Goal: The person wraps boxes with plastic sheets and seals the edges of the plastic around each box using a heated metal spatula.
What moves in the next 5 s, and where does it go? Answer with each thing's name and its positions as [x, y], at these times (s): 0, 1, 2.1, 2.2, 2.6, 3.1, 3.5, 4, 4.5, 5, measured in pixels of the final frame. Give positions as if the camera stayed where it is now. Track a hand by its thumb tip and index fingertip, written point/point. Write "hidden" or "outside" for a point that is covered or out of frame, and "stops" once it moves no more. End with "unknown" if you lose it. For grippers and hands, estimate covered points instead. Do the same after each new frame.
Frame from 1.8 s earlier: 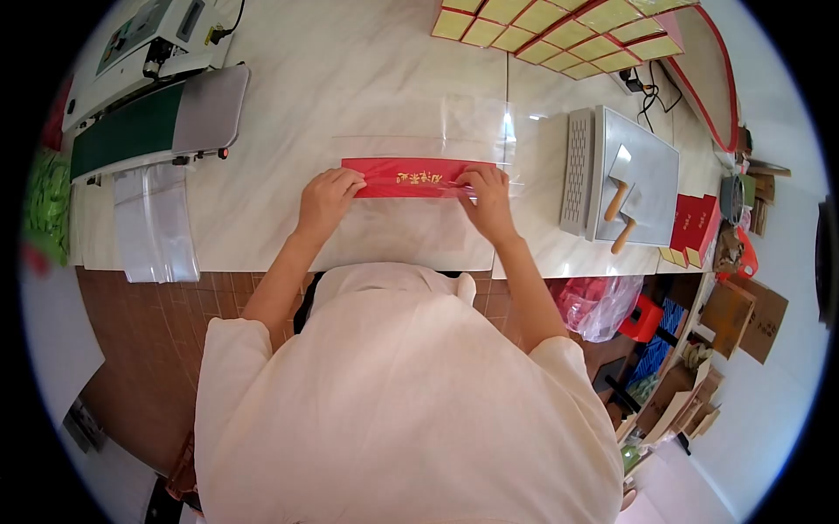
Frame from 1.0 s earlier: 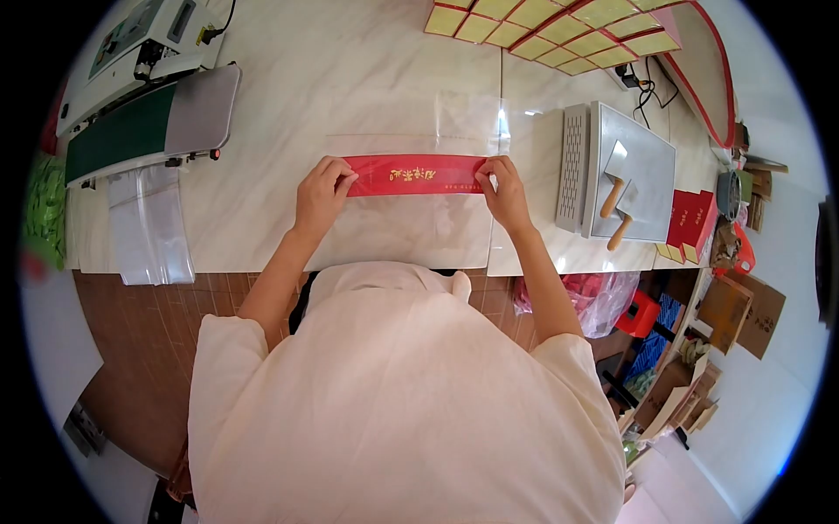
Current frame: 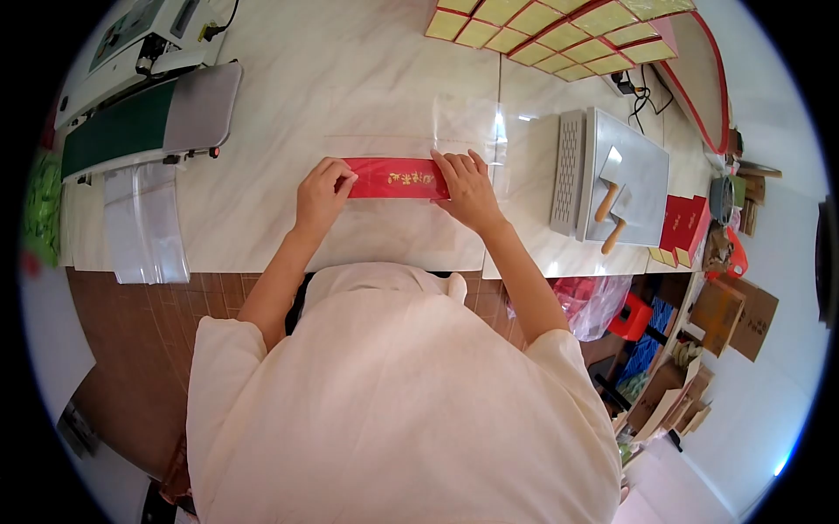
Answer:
metal spatula with wooden handle: [612, 178] [612, 178] [612, 178] [612, 178] [609, 175] [422, 209] [432, 181] [450, 157] [420, 215] [456, 213]
left hand: [353, 176]/[346, 176] [324, 168]/[319, 165] [364, 171]/[366, 158] [366, 174]/[365, 161] [364, 172]/[363, 155] [365, 174]/[360, 160] stops
right hand: [434, 200]/[435, 152] [383, 206]/[374, 176] [442, 171]/[443, 156] [536, 168]/[546, 156] [599, 185]/[605, 190] [453, 217]/[448, 210] [465, 192]/[460, 187] [470, 182]/[474, 172] [421, 242]/[429, 244] [451, 236]/[459, 247]

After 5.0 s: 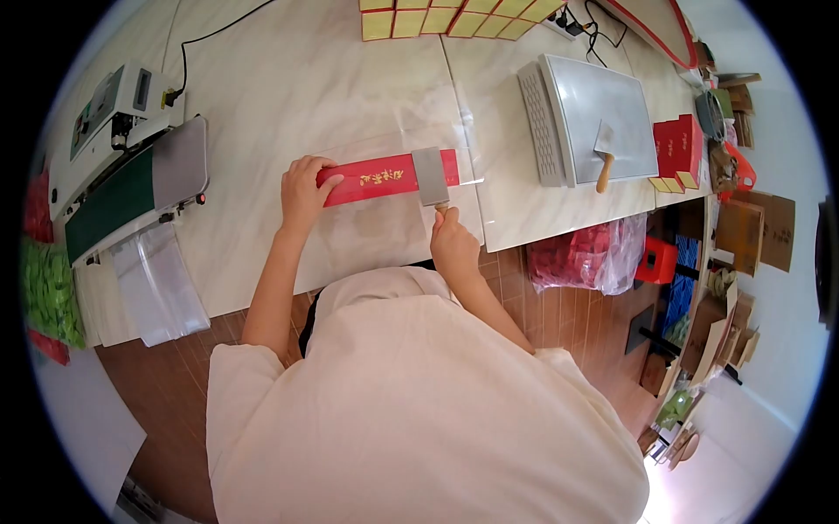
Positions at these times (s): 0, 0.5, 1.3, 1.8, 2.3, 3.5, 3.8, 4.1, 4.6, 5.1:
clear plastic wrapping sheet: [387, 174] [388, 173] [391, 174] [388, 173] [389, 183] [395, 173] [396, 172] [392, 174] [382, 180] [370, 188]
metal spatula with wooden handle: [434, 191] [455, 188] [366, 196] [340, 186] [342, 163] [316, 202] [303, 200] [349, 176] [579, 143] [579, 116]
left hand: [338, 178]/[330, 168] [338, 177]/[331, 167] [286, 186]/[295, 189] [293, 185]/[302, 193] [293, 184]/[300, 193] [289, 186]/[302, 191] [294, 190]/[306, 183] [290, 189]/[304, 189] [282, 188]/[298, 191] [261, 194]/[270, 193]
right hand: [435, 214]/[447, 222] [455, 210]/[465, 218] [395, 203]/[393, 193] [366, 185]/[369, 178] [370, 165]/[372, 160] [325, 227]/[340, 222] [314, 222]/[327, 216] [365, 200]/[375, 197] [582, 152]/[571, 156] [576, 128]/[571, 136]

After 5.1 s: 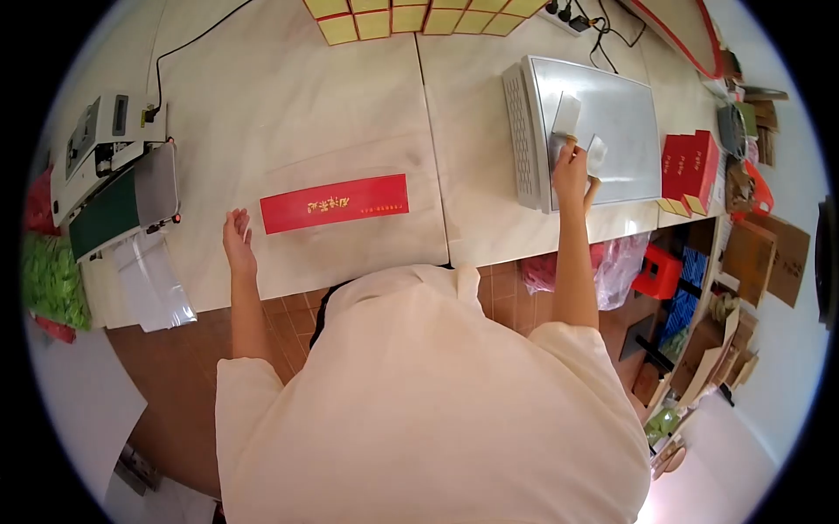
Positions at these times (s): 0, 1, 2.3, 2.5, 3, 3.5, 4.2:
red box with gold ends: [334, 203] [320, 213] [361, 216] [360, 215] [352, 210] stops
clear plastic wrapping sheet: [334, 202] [322, 209] [349, 208] [359, 209] [348, 201] stops
metal spatula with wooden handle: [595, 170] [595, 170] [602, 172] [558, 195] [454, 261] [412, 257] [408, 263]
left hand: [228, 214]/[239, 209] [234, 232]/[262, 203] [397, 225]/[379, 226] [371, 218]/[361, 226] [354, 212]/[344, 213] [360, 256]/[354, 245] [352, 225]/[331, 223]
right hand: [560, 145]/[555, 153] [327, 231]/[316, 192] [599, 190]/[600, 193] [568, 215]/[569, 209] [481, 266]/[490, 259] [442, 258]/[456, 252] [435, 266]/[451, 257]

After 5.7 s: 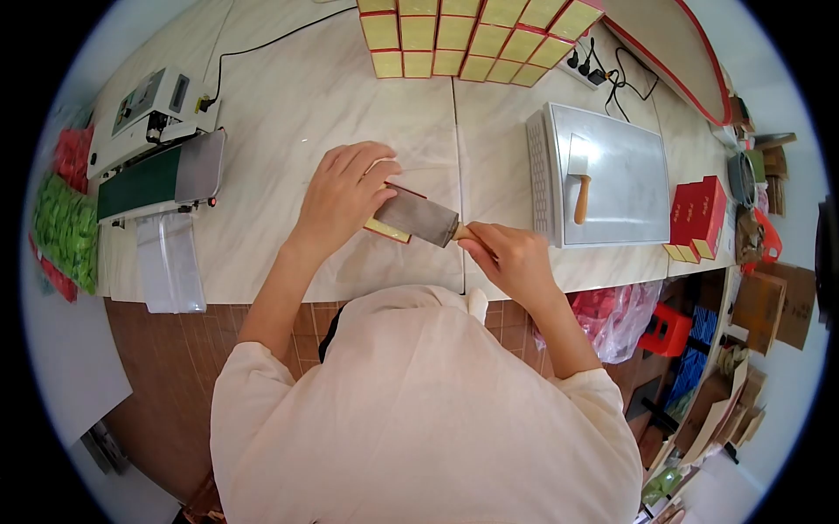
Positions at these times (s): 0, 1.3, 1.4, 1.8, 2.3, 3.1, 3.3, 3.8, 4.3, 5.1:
red box with gold ends: [383, 210] [375, 207] [379, 204] [439, 188] [462, 215] [395, 200] stops
clear plastic wrapping sheet: [383, 210] [375, 207] [379, 204] [439, 188] [457, 223] [395, 200] stops
metal spatula with wooden handle: [579, 172] [579, 172] [579, 172] [579, 172] [579, 172] [579, 172] [579, 170] [513, 204] [470, 248] [450, 220]
metal spatula with wooden handle: [437, 225] [609, 194] [615, 205] [609, 209] stops
left hand: [392, 186]/[388, 178] [358, 230]/[337, 169] [366, 227]/[350, 166] [433, 199]/[390, 162] [422, 225]/[410, 201] [329, 185]/[337, 164] [381, 191]/[378, 187] [427, 217]/[413, 219] [393, 202]/[386, 196] [385, 202]/[388, 200]
right hand: [463, 241]/[473, 234] [611, 214]/[603, 218] [620, 221]/[613, 227] [597, 221]/[613, 217] [457, 234]/[500, 207] [499, 197]/[529, 167] [580, 186]/[596, 182] [547, 221]/[550, 215] [499, 272]/[504, 257] [481, 244]/[483, 229]

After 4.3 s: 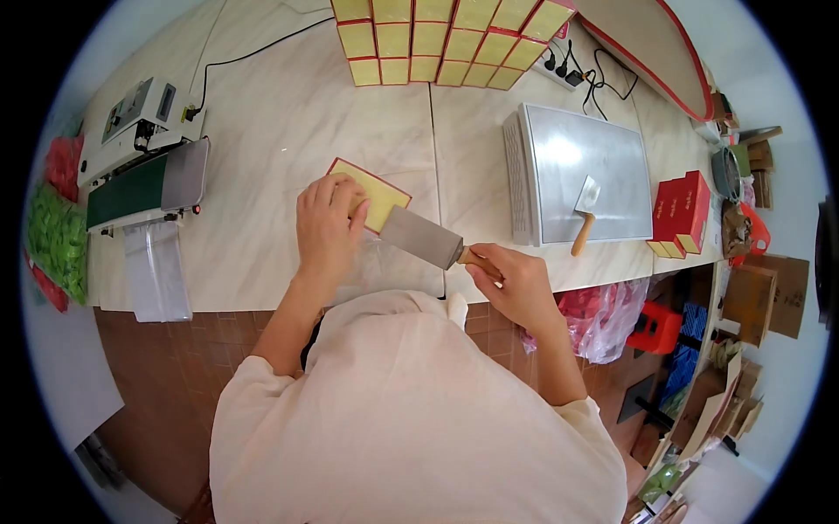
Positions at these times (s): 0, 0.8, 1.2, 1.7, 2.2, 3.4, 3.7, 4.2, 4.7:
red box with gold ends: [370, 196] [365, 198] [366, 197] [363, 199] [354, 202] [362, 209] [367, 206] [359, 202] [361, 199]
clear plastic wrapping sheet: [370, 196] [365, 198] [366, 197] [363, 199] [354, 202] [362, 209] [367, 206] [359, 202] [361, 199]
metal spatula with wooden handle: [442, 246] [422, 220] [432, 229] [436, 204] [397, 215] [421, 233] [445, 248] [395, 227] [412, 223]
left hand: [365, 203]/[358, 197] [358, 204]/[361, 201] [351, 202]/[352, 199] [346, 207]/[347, 202] [310, 216]/[331, 176] [362, 201]/[361, 199] [366, 200]/[364, 197] [350, 167]/[351, 158] [300, 169]/[332, 146]
right hand: [471, 267]/[475, 253] [451, 241]/[453, 226] [460, 249]/[463, 234] [462, 227]/[466, 214] [421, 238]/[423, 219] [445, 258]/[446, 238] [476, 270]/[476, 253] [422, 241]/[422, 225] [439, 243]/[438, 225]

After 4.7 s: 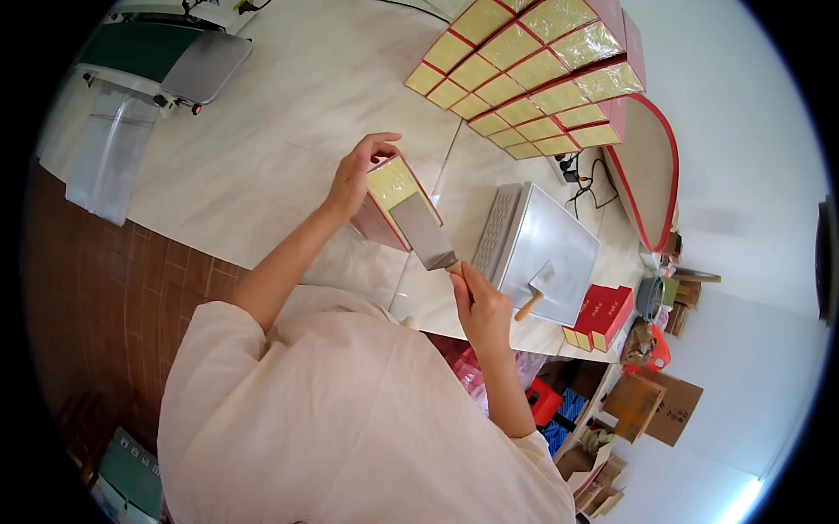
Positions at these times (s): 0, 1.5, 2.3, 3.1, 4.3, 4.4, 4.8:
red box with gold ends: [395, 203] [393, 200] [399, 202] [400, 200] [402, 200] [398, 198] [360, 181]
clear plastic wrapping sheet: [395, 203] [393, 200] [399, 202] [400, 200] [402, 200] [398, 198] [360, 181]
metal spatula with wooden handle: [433, 248] [418, 218] [419, 219] [477, 251] [543, 259] stops
left hand: [365, 145]/[396, 139] [360, 136]/[399, 143] [364, 135]/[396, 140] [362, 139]/[390, 140] [321, 203]/[337, 205] [317, 206]/[332, 207] [314, 181]/[361, 191]
right hand: [455, 277]/[460, 262] [435, 248]/[445, 251] [435, 247]/[447, 250] [485, 265]/[480, 265] [360, 204]/[388, 151] [364, 198]/[396, 145] [397, 258]/[462, 199]

